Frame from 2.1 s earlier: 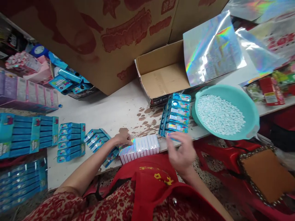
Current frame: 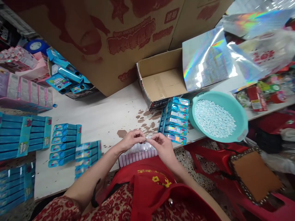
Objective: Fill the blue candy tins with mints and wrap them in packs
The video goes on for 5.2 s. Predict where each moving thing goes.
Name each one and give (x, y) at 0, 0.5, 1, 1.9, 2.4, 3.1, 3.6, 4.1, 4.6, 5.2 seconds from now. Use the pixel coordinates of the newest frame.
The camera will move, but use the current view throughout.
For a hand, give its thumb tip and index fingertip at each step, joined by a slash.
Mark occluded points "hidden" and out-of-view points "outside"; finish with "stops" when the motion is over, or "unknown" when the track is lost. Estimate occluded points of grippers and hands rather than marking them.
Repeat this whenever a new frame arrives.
small holographic sticker: (148, 139) (175, 111) (178, 106) (179, 109) stops
small holographic sticker: hidden hidden hidden hidden hidden hidden (126, 144) (126, 144) (127, 147) (166, 119)
left hand: (145, 138)/(145, 138) (171, 110)/(173, 108) (169, 104)/(171, 101) (130, 147)/(127, 147) (125, 143)/(122, 147) (125, 141)/(124, 145) (125, 140)/(124, 144) (125, 140)/(124, 144) (126, 138)/(125, 142) (160, 119)/(161, 122)
right hand: (148, 139)/(150, 141) (179, 111)/(181, 113) (181, 106)/(186, 104) (138, 145)/(136, 143) (129, 149)/(126, 143) (130, 148)/(127, 143) (130, 150)/(127, 145) (131, 148)/(127, 143) (130, 149)/(130, 151) (172, 119)/(172, 122)

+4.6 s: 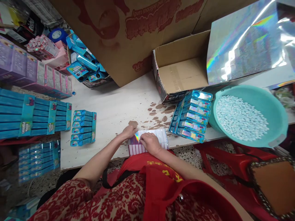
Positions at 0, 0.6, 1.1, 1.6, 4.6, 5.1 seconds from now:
small holographic sticker: (138, 137) (184, 112) (197, 93) (196, 92) hidden hidden
left hand: (137, 129)/(136, 132) (178, 112)/(178, 116) (191, 89)/(186, 95) (191, 96)/(187, 97) (159, 115)/(158, 109) (127, 106)/(135, 107)
right hand: (141, 139)/(141, 141) (192, 113)/(192, 116) (204, 92)/(204, 94) (202, 92)/(204, 93) (164, 118)/(164, 116) unknown

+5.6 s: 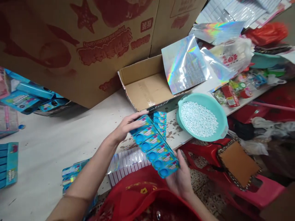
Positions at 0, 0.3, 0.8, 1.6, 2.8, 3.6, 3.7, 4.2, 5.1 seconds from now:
striped sticker backing sheet: (128, 166) (128, 166) (128, 166) (130, 165) (138, 161) stops
pack of blue candy tins: (154, 146) (165, 134) (166, 131) stops
small holographic sticker: hidden hidden hidden hidden (121, 161) (129, 174) (131, 176) (158, 157) (162, 150)
left hand: (142, 123)/(147, 113) (176, 111)/(175, 108) (157, 123)/(158, 116) (120, 166)/(117, 165) (120, 157)/(119, 160) (123, 155)/(125, 150) (130, 165)/(132, 157) (152, 151)/(153, 149) (148, 146)/(149, 143)
right hand: (177, 149)/(166, 147) (176, 147)/(167, 145) (175, 124)/(161, 124) (145, 161)/(149, 160) (125, 163)/(121, 154) (134, 168)/(137, 172) (139, 170)/(142, 174) (166, 155)/(164, 155) (165, 148)/(173, 144)

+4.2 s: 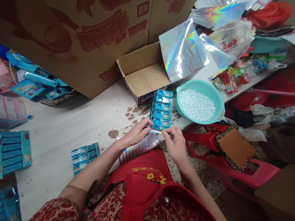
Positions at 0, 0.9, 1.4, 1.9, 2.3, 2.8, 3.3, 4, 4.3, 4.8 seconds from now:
small holographic sticker: hidden hidden hidden hidden hidden (119, 144) (122, 142) (147, 130) (158, 121) (161, 122)
left hand: (151, 129)/(152, 127) (148, 127)/(148, 125) (156, 139)/(149, 123) (127, 140)/(121, 142) (120, 143)/(119, 144) (119, 141)/(117, 145) (119, 140)/(118, 143) (145, 129)/(145, 131) (155, 119)/(155, 119) (155, 134)/(151, 121)
right hand: (164, 131)/(162, 133) (163, 127)/(171, 125) (166, 128)/(170, 124) (150, 145)/(150, 144) (134, 140)/(134, 138) (125, 147)/(121, 143) (124, 146)/(123, 147) (154, 130)/(155, 132) (164, 120)/(166, 123) (167, 120)/(173, 120)

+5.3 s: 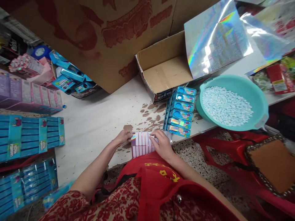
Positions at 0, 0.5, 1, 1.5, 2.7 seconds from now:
small holographic sticker: hidden (133, 137) (135, 142) (162, 127) (176, 113)
left hand: (136, 135)/(132, 137) (133, 136)/(130, 138) (133, 131)/(132, 134) (160, 127)/(158, 130) (155, 138)/(153, 137)
right hand: (151, 137)/(148, 136) (137, 140)/(132, 135) (134, 140)/(135, 143) (169, 126)/(170, 128) (174, 141)/(178, 138)

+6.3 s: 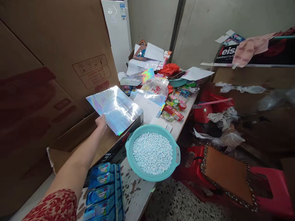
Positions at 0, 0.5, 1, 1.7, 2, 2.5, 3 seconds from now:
large holographic sticker sheet: (116, 108) (108, 128) hidden hidden hidden hidden hidden
left hand: (104, 114)/(106, 117) (93, 123)/(93, 124) (78, 134)/(82, 132) outside outside outside outside

